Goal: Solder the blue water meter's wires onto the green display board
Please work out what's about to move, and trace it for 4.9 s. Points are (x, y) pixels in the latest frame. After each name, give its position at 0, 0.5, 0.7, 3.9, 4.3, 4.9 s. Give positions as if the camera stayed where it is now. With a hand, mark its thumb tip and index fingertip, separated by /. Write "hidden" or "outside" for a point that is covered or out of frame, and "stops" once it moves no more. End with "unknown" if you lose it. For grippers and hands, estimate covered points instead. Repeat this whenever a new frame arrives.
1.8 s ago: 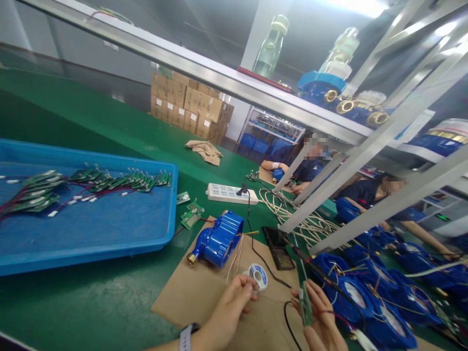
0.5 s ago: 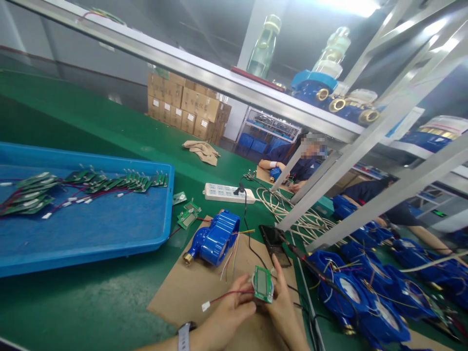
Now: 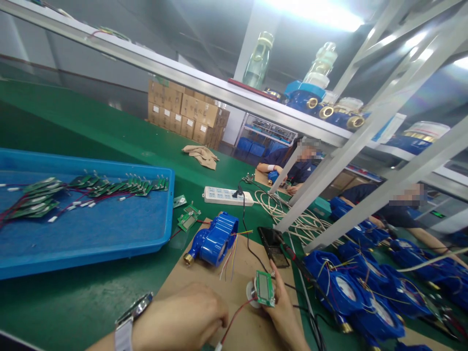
green display board with red lead: (265, 289) (264, 289) (259, 285) (258, 282) (255, 283) (253, 286)
water meter's thin wires: (229, 258) (229, 258) (241, 259) (240, 259) (244, 258) (246, 269)
left hand: (223, 312)/(224, 322) (242, 240)/(239, 246) (239, 237)/(236, 244) (239, 256)/(245, 258) (242, 260)/(247, 258) (244, 268)/(243, 275)

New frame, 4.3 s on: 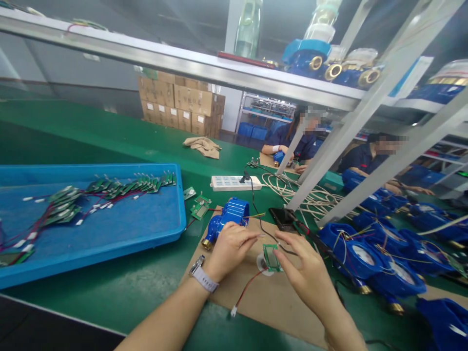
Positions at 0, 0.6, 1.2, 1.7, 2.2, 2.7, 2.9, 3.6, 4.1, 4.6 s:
water meter's thin wires: (259, 236) (262, 246) (261, 245) (261, 245) (258, 247) (262, 252) (265, 257) stops
left hand: (257, 238)/(262, 236) (260, 245)/(260, 251) (258, 243)/(259, 249) (261, 243)/(261, 250) (260, 245)/(259, 252) (263, 250)/(262, 257) (266, 254)/(267, 259) (264, 255)/(261, 260) (262, 253)/(259, 258) (266, 254)/(263, 259)
right hand: (278, 249)/(274, 233) (270, 243)/(265, 245) (267, 255)/(268, 236) (261, 260)/(264, 236) (264, 258)/(259, 239) (269, 258)/(266, 250) (269, 259)/(267, 258) (276, 260)/(271, 255) (270, 266)/(266, 253) (272, 264)/(269, 259)

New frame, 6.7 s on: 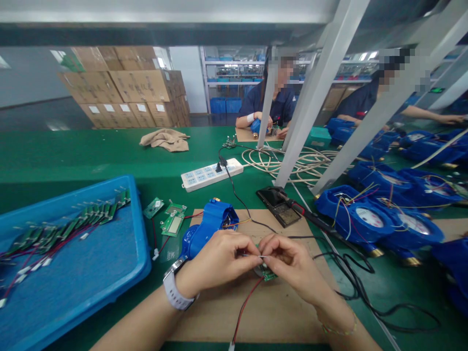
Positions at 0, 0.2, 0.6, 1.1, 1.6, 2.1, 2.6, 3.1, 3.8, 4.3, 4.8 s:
green display board with red lead: (268, 269) (268, 271) (269, 266) (269, 271) (267, 264) (267, 261) (273, 255) stops
black and red soldering iron: (307, 214) (307, 214) (307, 214) (307, 214) (307, 214) (307, 214) (307, 214) (310, 230) (316, 266) (308, 272) (307, 274)
water meter's thin wires: (260, 256) (257, 259) (251, 252) (256, 257) (251, 269) (252, 270) (254, 262) (256, 255) stops
left hand: (262, 260)/(256, 264) (260, 261)/(258, 262) (256, 251)/(253, 253) (260, 255)/(259, 258) (249, 264)/(251, 269) (250, 265)/(253, 268) (252, 263)/(252, 267) (253, 255)/(252, 260) (255, 251)/(256, 255) (256, 251)/(256, 256) (258, 253)/(258, 258)
right hand: (263, 256)/(266, 261) (263, 257)/(269, 265) (266, 247)/(268, 255) (271, 254)/(269, 259) (285, 271)/(285, 246) (263, 271)/(261, 256) (283, 254)/(282, 241) unknown

